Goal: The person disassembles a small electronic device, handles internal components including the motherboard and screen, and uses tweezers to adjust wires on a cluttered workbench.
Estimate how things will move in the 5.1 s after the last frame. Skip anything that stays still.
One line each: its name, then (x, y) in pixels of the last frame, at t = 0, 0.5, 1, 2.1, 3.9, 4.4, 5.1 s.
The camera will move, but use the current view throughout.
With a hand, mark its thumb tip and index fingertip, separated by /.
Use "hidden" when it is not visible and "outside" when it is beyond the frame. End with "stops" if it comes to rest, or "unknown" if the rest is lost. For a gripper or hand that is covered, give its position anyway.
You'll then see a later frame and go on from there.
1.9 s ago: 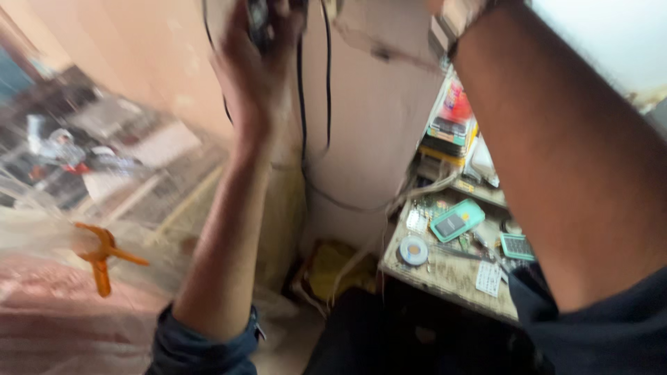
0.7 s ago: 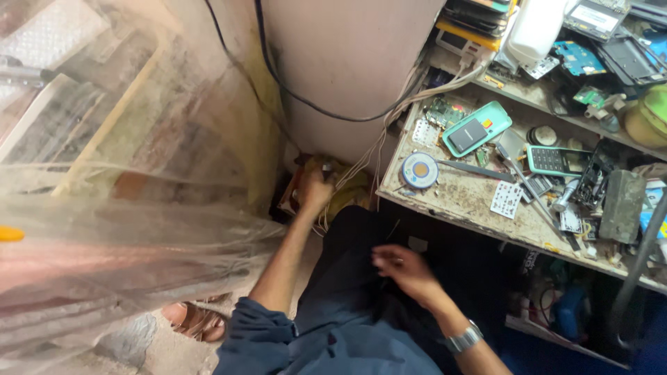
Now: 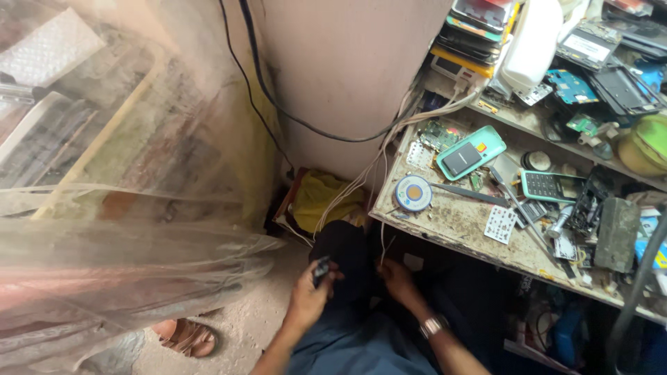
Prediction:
phone motherboard with screen: (321, 272) (341, 295) (175, 232) (125, 61) outside (245, 15) (345, 278)
white power cord: (382, 234) (377, 260) (262, 216) (345, 80) hidden (408, 7) (408, 181)
left hand: (331, 273)/(333, 265) (364, 305)/(363, 298) (195, 210)/(198, 200) (140, 67)/(104, 20) outside outside (359, 285)/(365, 276)
right hand: (375, 261)/(373, 259) (363, 282)/(355, 270) (394, 320)/(387, 317) unknown

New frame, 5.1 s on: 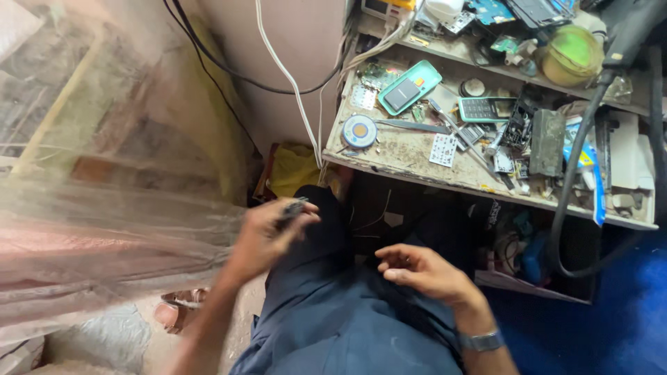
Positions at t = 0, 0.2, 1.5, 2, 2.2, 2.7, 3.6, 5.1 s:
phone motherboard with screen: (293, 210) (318, 217) hidden hidden hidden (328, 230) (280, 248) (413, 350)
black phone battery: (402, 93) (402, 93) (393, 117) (425, 139) (457, 230) (398, 298) (442, 331) hidden
white multi-head charging cable: (322, 172) (322, 172) (322, 172) (322, 172) (368, 247) (355, 250) (422, 321) outside
left hand: (305, 214)/(310, 207) (331, 221)/(335, 219) (333, 182)/(328, 183) (324, 203)/(317, 199) (335, 205)/(326, 199) (341, 232)/(341, 238) (293, 239)/(295, 239) (425, 366)/(431, 361)
right hand: (386, 280)/(374, 260) (386, 298)/(379, 285) (384, 138)/(401, 121) (435, 161)/(435, 133) (491, 254)/(445, 238) (401, 283)/(396, 295) (437, 287)/(420, 291) (437, 334)/(425, 324)

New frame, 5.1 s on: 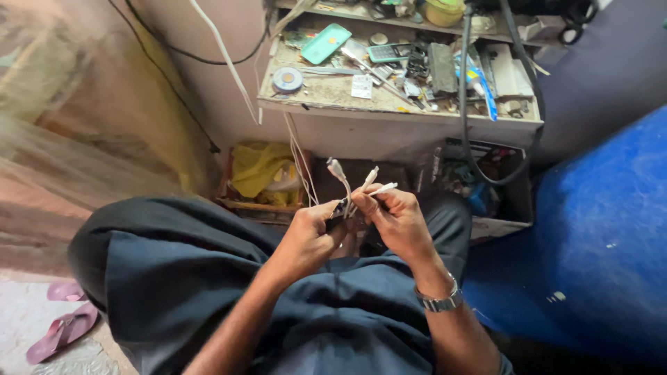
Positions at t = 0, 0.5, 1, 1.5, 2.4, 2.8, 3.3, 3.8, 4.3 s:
phone motherboard with screen: (338, 214) (330, 212) (329, 204) (312, 185) (291, 193) (303, 189) (305, 179) (323, 187) (361, 188)
black phone battery: hidden hidden hidden hidden (393, 186) (372, 205) (378, 203) (386, 200) (423, 182)
white multi-head charging cable: (352, 196) (344, 175) (323, 165) (420, 73) (373, 133) (363, 167) (365, 176) (359, 143) (394, 135)
left hand: (350, 224)/(355, 221) (345, 219)/(344, 226) (343, 211)/(346, 212) (337, 186)/(336, 197) (320, 189)/(323, 184) (322, 186)/(329, 185) (318, 178)/(332, 177) (324, 175)/(337, 181) (371, 192)/(370, 179)
right hand: (359, 199)/(352, 200) (362, 190)/(348, 178) (350, 192)/(339, 178) (328, 175)/(326, 161) (382, 147)/(391, 154) (369, 181)/(376, 190) (389, 188)/(392, 199) (382, 177)/(379, 171) (433, 157)/(421, 151)

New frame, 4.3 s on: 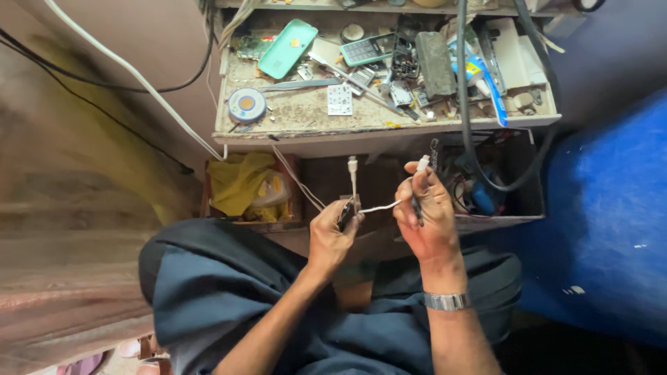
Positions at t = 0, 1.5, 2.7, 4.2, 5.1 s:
phone motherboard with screen: (346, 216) (323, 204) (323, 208) (330, 226) (311, 226)
black phone battery: (417, 209) (365, 226) hidden (366, 213) (363, 223)
white multi-head charging cable: (370, 209) (344, 213) (339, 207) (318, 158) (301, 167)
left hand: (359, 218)/(356, 203) (332, 220)/(332, 179) (329, 229)/(327, 185) (324, 217)/(328, 194) (312, 221)/(309, 217)
right hand: (425, 177)/(410, 169) (351, 202)/(351, 191) (346, 212)/(346, 201) (369, 218)/(366, 207) (363, 229)/(361, 220)

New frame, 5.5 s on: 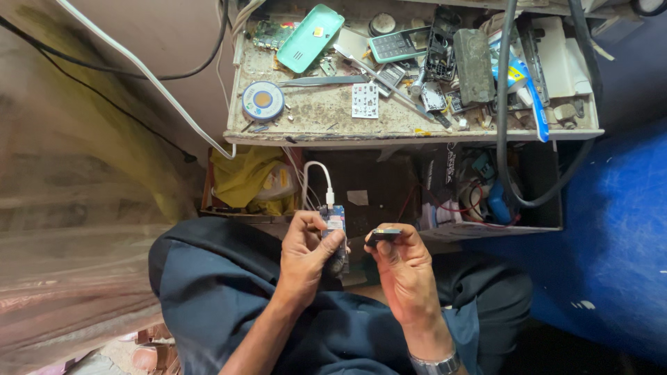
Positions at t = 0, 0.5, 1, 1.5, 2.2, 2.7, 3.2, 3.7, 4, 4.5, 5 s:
phone motherboard with screen: (335, 233) (352, 230) (355, 230) (354, 231) (350, 226) (349, 228) (350, 232) (348, 239) (363, 253) (371, 273) (371, 271)
black phone battery: (385, 237) (358, 241) (358, 242) (359, 244) (352, 245) (353, 251) (352, 255) hidden hidden hidden hidden
white multi-head charging cable: (315, 164) (314, 166) (319, 162) (323, 160) (326, 159) (328, 163) (335, 159) (342, 163) (369, 189) (408, 242) (405, 243)
left hand: (339, 234)/(327, 227) (339, 235)/(328, 226) (343, 241)/(333, 226) (349, 241)/(345, 210) (343, 239)/(342, 213) (346, 239)/(348, 217) (346, 244)/(342, 222) (350, 249)/(342, 231) (351, 259)/(356, 247) (380, 294)/(384, 290) (380, 288)/(384, 282)
right hand: (383, 246)/(384, 233) (365, 246)/(374, 233) (348, 253)/(371, 230) (345, 251)/(370, 228) (349, 264)/(347, 222) (353, 268)/(348, 225) (348, 267)/(345, 231) (341, 265)/(353, 240) (392, 264)/(428, 239) (434, 247)/(440, 249) (425, 249)/(432, 253)

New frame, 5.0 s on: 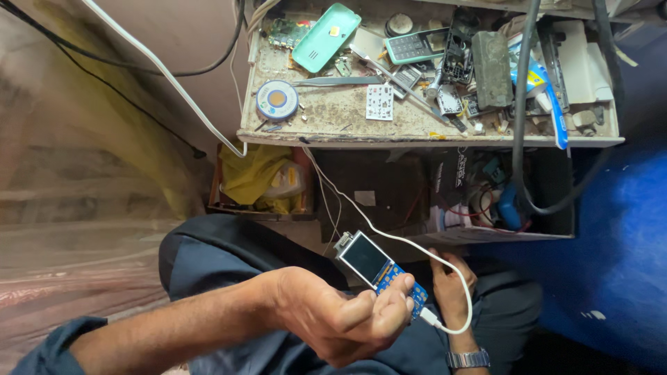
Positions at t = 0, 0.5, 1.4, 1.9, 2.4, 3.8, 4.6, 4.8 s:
phone motherboard with screen: (381, 273) (381, 269) (383, 265) (384, 265) (385, 264) (386, 262) (433, 229) (444, 228)
white multi-head charging cable: (417, 246) (418, 244) (419, 241) (418, 242) (418, 242) (421, 242) (478, 258) (490, 262)
left hand: (390, 291)/(395, 285) (391, 291)/(396, 283) (386, 287)/(406, 283) (390, 289)/(409, 281) (388, 287)/(408, 279) (390, 287)/(405, 277) (419, 255)/(438, 250) (431, 254)/(449, 247)
right hand: (432, 251)/(439, 256) (430, 252)/(435, 253) (428, 250)/(432, 248) (427, 251)/(432, 248) (426, 251)/(431, 252) (426, 250)/(431, 253) (430, 252)/(431, 244) (428, 257)/(430, 246)

